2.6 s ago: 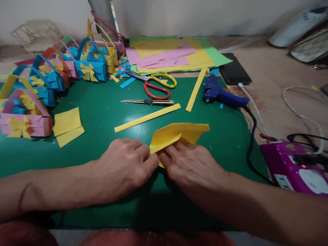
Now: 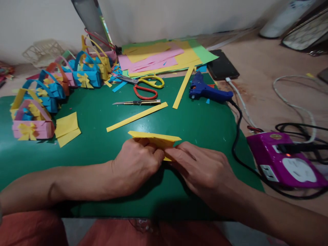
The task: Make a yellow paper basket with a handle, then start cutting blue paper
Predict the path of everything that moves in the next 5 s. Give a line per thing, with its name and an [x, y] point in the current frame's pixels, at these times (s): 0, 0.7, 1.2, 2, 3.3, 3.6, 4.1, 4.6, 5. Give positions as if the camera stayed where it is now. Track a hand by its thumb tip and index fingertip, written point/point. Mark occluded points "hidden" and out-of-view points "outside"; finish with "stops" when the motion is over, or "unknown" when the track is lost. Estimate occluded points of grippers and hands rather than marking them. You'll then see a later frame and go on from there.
folded yellow paper basket body: [155, 141] [157, 134] [158, 129] [152, 128] [153, 136] [161, 124] [155, 139] [155, 133] [155, 131]
left hand: [154, 152]/[156, 155] [158, 150]/[160, 150] [155, 158]/[167, 155] [152, 153]/[156, 150] [148, 159]/[151, 159] [147, 144]/[142, 96] [142, 137]/[149, 130] [138, 135]/[152, 129] [143, 128]/[151, 132]
right hand: [176, 158]/[168, 153] [176, 155]/[175, 153] [175, 153]/[177, 154] [168, 154]/[166, 154] [172, 152]/[175, 161] [178, 143]/[179, 148] [171, 146]/[175, 152] [167, 139]/[169, 142] [172, 133]/[176, 140]

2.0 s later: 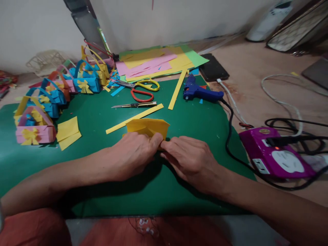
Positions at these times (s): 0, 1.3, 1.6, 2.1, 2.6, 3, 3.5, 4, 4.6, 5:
folded yellow paper basket body: [149, 128] [150, 135] [157, 124] [152, 138] [152, 133] [152, 130] [152, 133] [156, 129] [156, 127] [156, 126]
left hand: [150, 152]/[153, 149] [146, 157]/[149, 157] [143, 141]/[137, 98] [139, 137]/[146, 130] [135, 135]/[149, 129] [140, 128]/[148, 132] [144, 125]/[147, 133] [131, 117]/[144, 104] [151, 131]/[142, 99] [146, 121]/[145, 103]
right hand: [165, 152]/[163, 152] [168, 149]/[171, 158] [173, 141]/[174, 146] [166, 144]/[171, 150] [163, 137]/[165, 141] [167, 131]/[171, 138] [165, 126]/[168, 118] [165, 126]/[169, 125] [162, 131]/[159, 129] [161, 131]/[158, 129]

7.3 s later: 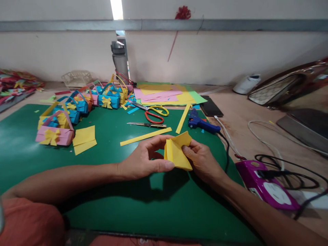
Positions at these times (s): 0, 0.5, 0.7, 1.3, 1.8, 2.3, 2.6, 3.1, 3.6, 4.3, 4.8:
folded yellow paper basket body: [178, 152] [177, 153] [176, 152] [174, 155] [165, 149] [163, 151] [162, 153] [163, 152] [167, 156] [161, 155] [169, 159]
left hand: [175, 164]/[177, 141] [173, 151]/[172, 143] [172, 146]/[171, 143] [170, 152]/[173, 144] [161, 142]/[162, 142] [161, 148]/[167, 145] [162, 151]/[169, 146] [162, 150]/[167, 145] [161, 148]/[165, 153] [161, 139]/[163, 136] [167, 164]/[166, 160]
right hand: [178, 145]/[174, 138] [178, 146]/[175, 140] [178, 145]/[175, 140] [186, 148]/[181, 150] [195, 152]/[188, 152] [179, 163]/[180, 159] [177, 163]/[178, 159] [180, 159]/[179, 156] [179, 155]/[178, 148] [176, 150]/[175, 155] [175, 149]/[173, 153]

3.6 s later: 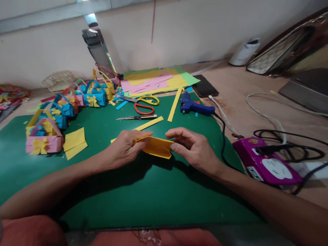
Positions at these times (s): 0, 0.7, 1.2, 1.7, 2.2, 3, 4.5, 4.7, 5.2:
folded yellow paper basket body: [156, 147] [150, 147] [159, 150] [153, 134] [139, 124] [120, 110] [151, 141] stops
yellow paper strip: [143, 126] [143, 126] [143, 126] [143, 126] [142, 127] [139, 129] [149, 122] stops
left hand: [148, 139]/[155, 144] [146, 130]/[149, 127] [156, 155]/[156, 151] [149, 145]/[144, 150] [140, 136]/[138, 131] [119, 108]/[120, 95] [152, 136]/[150, 143] stops
right hand: [168, 143]/[167, 137] [166, 139]/[166, 144] [165, 138]/[164, 143] [182, 114]/[178, 114] [192, 111]/[197, 106] [161, 120]/[160, 117] [154, 145]/[154, 159] [154, 146]/[153, 160] [152, 151]/[153, 160]

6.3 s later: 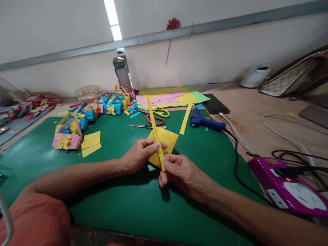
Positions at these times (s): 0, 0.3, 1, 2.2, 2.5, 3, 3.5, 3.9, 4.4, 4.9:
folded yellow paper basket body: [164, 144] [165, 144] [164, 143] [162, 144] [163, 145] [162, 143] [160, 146] [161, 151] [158, 149] [156, 150]
yellow paper strip: [155, 132] [155, 133] [154, 135] [152, 140] [150, 140] [152, 138] [151, 136] [146, 130] [140, 124] [138, 126]
left hand: [160, 144]/[165, 147] [160, 146]/[165, 149] [159, 146]/[165, 149] [160, 148]/[161, 152] [161, 150]/[162, 153] [163, 153]/[165, 154] [160, 148]/[162, 151] [161, 154]/[163, 159] [157, 144]/[159, 151] [156, 141]/[157, 148]
right hand: [162, 160]/[167, 170] [161, 162]/[164, 170] [160, 161]/[164, 172] [162, 156]/[162, 172] [163, 155]/[159, 174] [159, 162]/[161, 180] [156, 167]/[162, 177] [162, 161]/[165, 171] [185, 124]/[183, 132] [204, 127]/[201, 118]

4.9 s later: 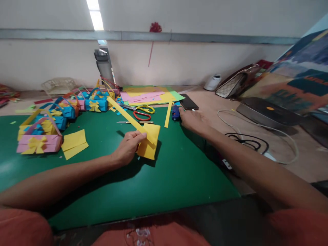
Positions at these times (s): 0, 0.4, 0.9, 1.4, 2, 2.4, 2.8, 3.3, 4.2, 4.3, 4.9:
folded yellow paper basket body: [149, 141] [146, 135] [146, 135] [142, 131] [139, 126] [139, 127] [139, 127] [139, 129] stops
yellow paper strip: [131, 120] [124, 113] [127, 112] [124, 110] [120, 107] [118, 106] [118, 107] stops
blue hot glue gun: [176, 113] [190, 103] [179, 115] [187, 135] [175, 139] [170, 139] [170, 139] [169, 138] [167, 139] [168, 138] [173, 133]
left hand: [148, 133]/[149, 139] [146, 126]/[145, 134] [146, 127]/[143, 141] [141, 123]/[141, 132] [140, 121]/[138, 132] [139, 122]/[136, 133] [139, 122]/[137, 133] [139, 122]/[141, 134] [140, 123]/[140, 134] [140, 123]/[140, 135] [139, 122]/[141, 132]
right hand: [183, 120]/[180, 113] [188, 113]/[189, 111] [172, 130]/[166, 131] [176, 146]/[173, 149] [171, 149]/[167, 135] [169, 149]/[164, 136] [169, 150]/[164, 136] [169, 148]/[164, 134] [168, 148]/[162, 135] [168, 148]/[163, 134] [173, 142]/[169, 127]

